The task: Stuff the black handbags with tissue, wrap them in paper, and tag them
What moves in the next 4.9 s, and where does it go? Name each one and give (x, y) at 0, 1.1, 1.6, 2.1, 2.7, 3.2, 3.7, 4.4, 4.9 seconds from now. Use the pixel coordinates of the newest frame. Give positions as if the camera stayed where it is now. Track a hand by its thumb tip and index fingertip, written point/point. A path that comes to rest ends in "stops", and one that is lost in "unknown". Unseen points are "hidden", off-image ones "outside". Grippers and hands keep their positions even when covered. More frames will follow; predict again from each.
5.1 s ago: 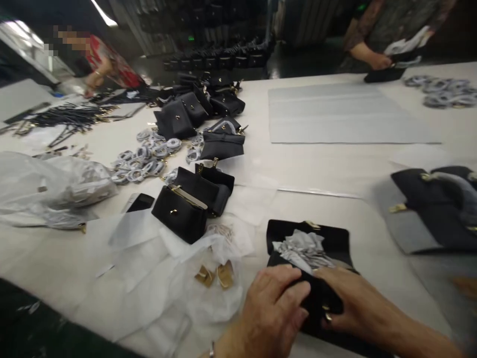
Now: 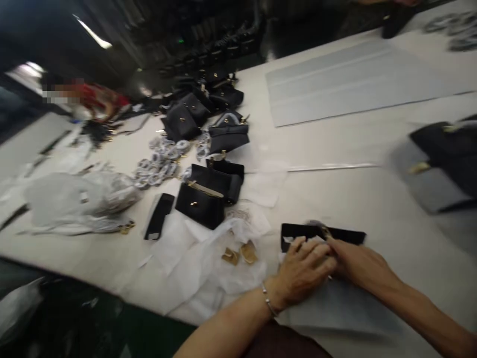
black handbag stuffed with tissue: (322, 261) (332, 279) (331, 285) (331, 285) (335, 291) (339, 289) (337, 285) (342, 289) (338, 284)
white wrapping sheet: (332, 303) (331, 300) (331, 298) (321, 291) (332, 294) (335, 292) (342, 295) (344, 301) (344, 297)
left hand: (334, 280)/(335, 263) (336, 287)/(339, 279) (296, 259)/(289, 258) (291, 245)/(289, 250) (333, 317)/(341, 298) (335, 313)/(344, 292) (337, 310)/(345, 285) (338, 313)/(336, 294) (337, 310)/(346, 300)

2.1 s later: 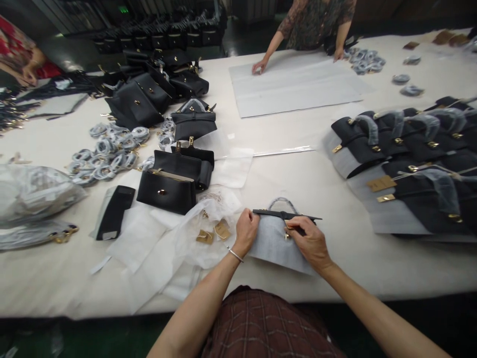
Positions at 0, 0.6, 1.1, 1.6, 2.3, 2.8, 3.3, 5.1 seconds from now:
black handbag stuffed with tissue: (283, 235) (286, 239) (288, 237) (286, 233) (289, 235) (287, 233) (285, 232) (290, 187)
white wrapping sheet: (277, 245) (285, 245) (286, 243) (290, 243) (292, 247) (291, 245) (292, 247) (272, 202)
left hand: (254, 216)/(253, 220) (285, 260)/(290, 244) (287, 258)/(292, 240) (288, 255)/(292, 235) (289, 256)/(287, 244) (288, 253)/(293, 245) (289, 258)/(292, 243) (215, 233)/(213, 231)
right hand: (289, 228)/(287, 227) (293, 229)/(291, 228) (296, 234)/(295, 232) (296, 222)/(295, 221) (296, 246)/(288, 240) (295, 240)/(290, 236) (296, 235)/(290, 237) unknown

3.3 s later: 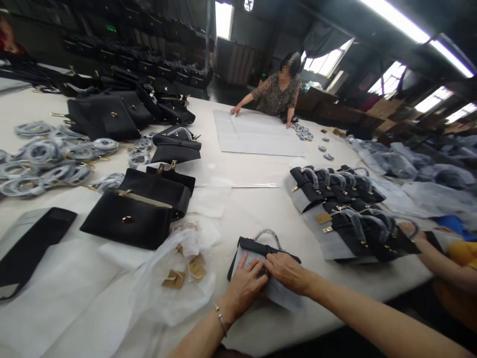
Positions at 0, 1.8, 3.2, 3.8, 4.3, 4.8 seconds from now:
black handbag stuffed with tissue: (265, 264) (268, 218) stops
white wrapping sheet: (268, 280) (252, 232) stops
brown hang tag with string: hidden (196, 274) (247, 258) (261, 225) (259, 223) (257, 221)
left hand: (266, 294)/(269, 276) (188, 273)/(184, 271) (248, 235)/(249, 235) (260, 209)/(263, 209) (257, 200)/(251, 199) (254, 202)/(249, 204)

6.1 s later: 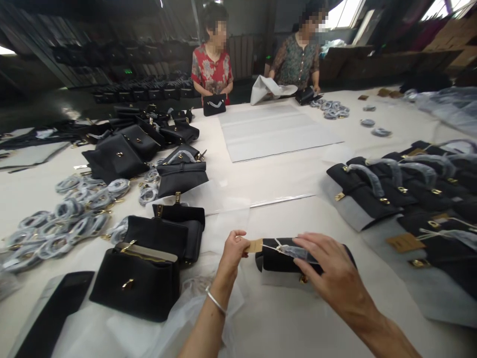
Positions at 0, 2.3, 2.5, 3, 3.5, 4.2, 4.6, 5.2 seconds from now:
black handbag with open flap: (143, 271) (143, 271) (143, 271) (162, 267) (177, 254) (212, 205) (230, 215) (230, 215)
bunch of coiled wrapped straps: (119, 232) (119, 232) (119, 232) (119, 232) (119, 232) (119, 232) (128, 235) (134, 235)
left hand: (250, 240)/(244, 233) outside outside (141, 323)/(134, 310) (161, 298)/(157, 284) (179, 241)/(182, 246) (121, 243)/(122, 225) (133, 237)/(132, 223)
right hand: (302, 259)/(298, 247) (197, 281)/(207, 253) (168, 235)/(189, 212) (169, 237)/(177, 225) (175, 226)/(176, 227) (186, 187)/(190, 185) unknown

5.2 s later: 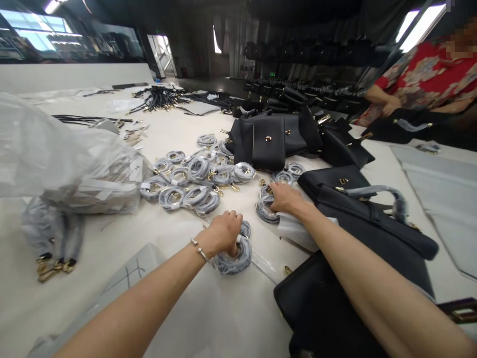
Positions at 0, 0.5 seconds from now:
right hand: (274, 209)/(269, 191) (266, 201)/(272, 181)

